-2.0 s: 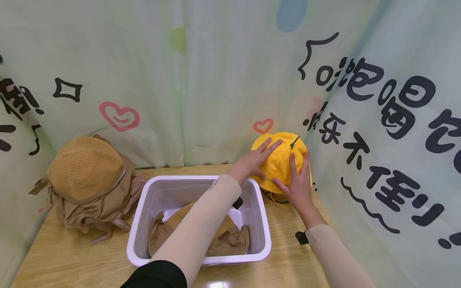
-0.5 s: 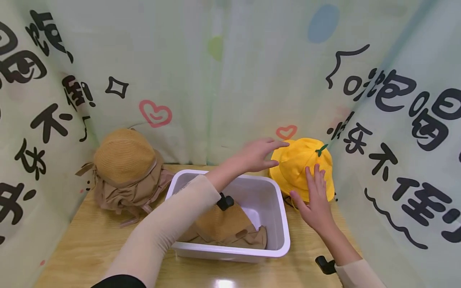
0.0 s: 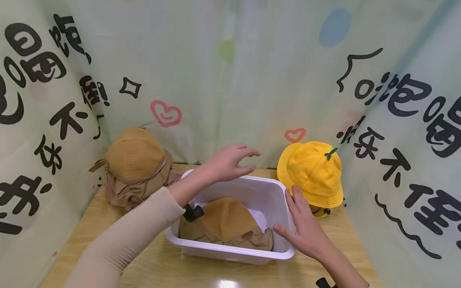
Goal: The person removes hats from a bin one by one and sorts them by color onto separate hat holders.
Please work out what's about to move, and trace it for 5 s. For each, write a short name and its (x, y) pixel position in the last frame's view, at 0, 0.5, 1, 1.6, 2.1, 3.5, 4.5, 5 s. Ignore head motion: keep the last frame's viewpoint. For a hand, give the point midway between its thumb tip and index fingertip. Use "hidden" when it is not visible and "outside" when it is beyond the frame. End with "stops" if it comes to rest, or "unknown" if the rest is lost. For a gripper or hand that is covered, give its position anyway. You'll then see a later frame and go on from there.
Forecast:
tan woven hat with brown fabric brim: (226, 222) (226, 222) (226, 222) (226, 223) (226, 223) (227, 221) (239, 202) (235, 192)
left hand: (263, 162) (246, 180) (235, 196) (232, 212) (243, 206) (236, 204) (242, 173) (234, 169)
right hand: (285, 205) (278, 213) (275, 217) (275, 218) (274, 219) (277, 216) stops

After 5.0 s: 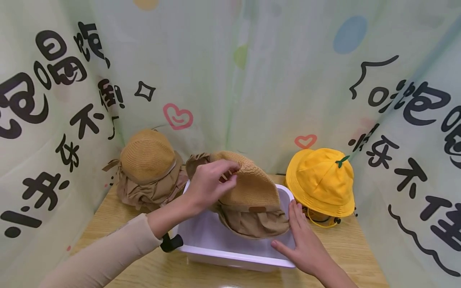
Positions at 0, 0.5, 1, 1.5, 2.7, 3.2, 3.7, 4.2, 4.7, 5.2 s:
tan woven hat with brown fabric brim: (245, 195) (231, 191) (217, 177) (198, 165) (162, 158) (158, 162) (158, 175) (161, 169) (152, 166) (145, 159)
left hand: (243, 173) (225, 163) (206, 151) (184, 136) (148, 129) (151, 129) (159, 133) (155, 130) (142, 125) (136, 117)

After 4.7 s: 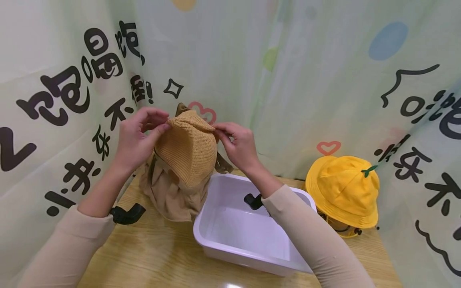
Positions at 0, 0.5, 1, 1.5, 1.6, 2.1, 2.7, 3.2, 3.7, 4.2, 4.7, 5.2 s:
tan woven hat with brown fabric brim: (184, 162) (178, 154) (175, 151) (176, 152) (176, 152) (175, 154) stops
left hand: (176, 122) (171, 113) (167, 113) (168, 118) (168, 119) (167, 121) (164, 124) (176, 127) (189, 135) (189, 135) (162, 132) (168, 148)
right hand: (220, 129) (217, 122) (211, 123) (211, 129) (210, 129) (207, 130) (203, 133) (198, 134) (198, 132) (188, 127) (196, 138) (199, 141)

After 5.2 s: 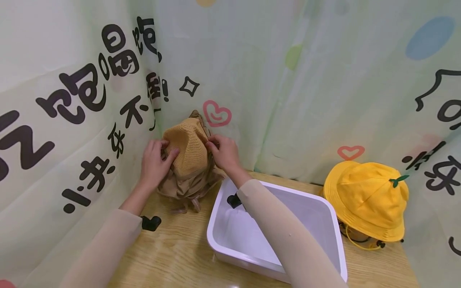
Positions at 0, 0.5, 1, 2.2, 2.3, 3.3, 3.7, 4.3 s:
left hand: (182, 147) (166, 145) (177, 134) (183, 137) stops
right hand: (213, 142) (216, 140) (211, 136) (206, 134) (205, 133) (208, 137) (205, 138) unknown

